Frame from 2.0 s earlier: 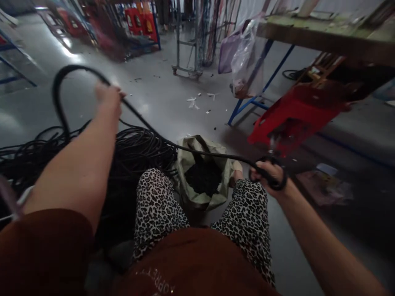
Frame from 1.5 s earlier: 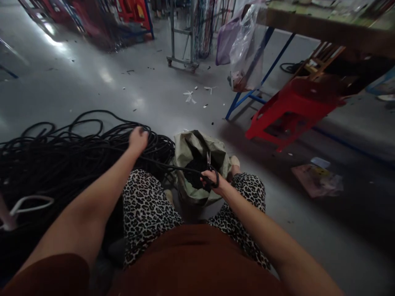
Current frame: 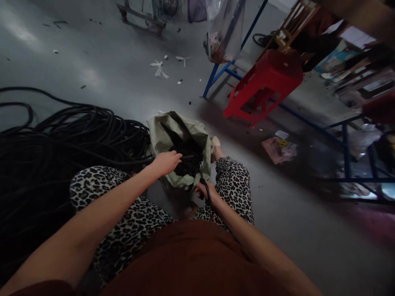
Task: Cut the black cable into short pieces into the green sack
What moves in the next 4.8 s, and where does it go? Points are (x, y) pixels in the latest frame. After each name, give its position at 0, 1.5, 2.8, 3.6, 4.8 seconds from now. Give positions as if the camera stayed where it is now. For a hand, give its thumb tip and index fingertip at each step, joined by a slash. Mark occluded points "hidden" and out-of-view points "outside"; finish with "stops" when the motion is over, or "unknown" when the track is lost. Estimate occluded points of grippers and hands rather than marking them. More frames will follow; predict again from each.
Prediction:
long black cable: (184, 157) (182, 171) (182, 174) (181, 172) (179, 171)
black-handled scissors: (203, 183) (192, 182) hidden (194, 181) (191, 181)
left hand: (180, 162)/(182, 160) (177, 174)/(180, 172) (178, 175)/(180, 173) (177, 174)/(178, 172) (175, 173)/(177, 172)
right hand: (195, 183)/(198, 188) (186, 183)/(187, 190) unknown

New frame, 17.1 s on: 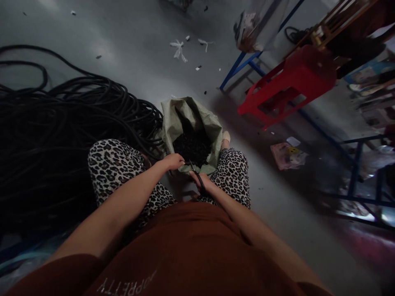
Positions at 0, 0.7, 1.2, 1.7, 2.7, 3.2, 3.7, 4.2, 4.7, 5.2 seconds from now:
right hand: (189, 172)/(194, 183) (189, 169)/(191, 180) (189, 168)/(189, 178) (190, 167)/(190, 174) (192, 166)/(193, 173) (189, 168)/(189, 174) (189, 168)/(190, 175) (192, 169)/(193, 174) (192, 171)/(193, 177) (193, 167)/(194, 174)

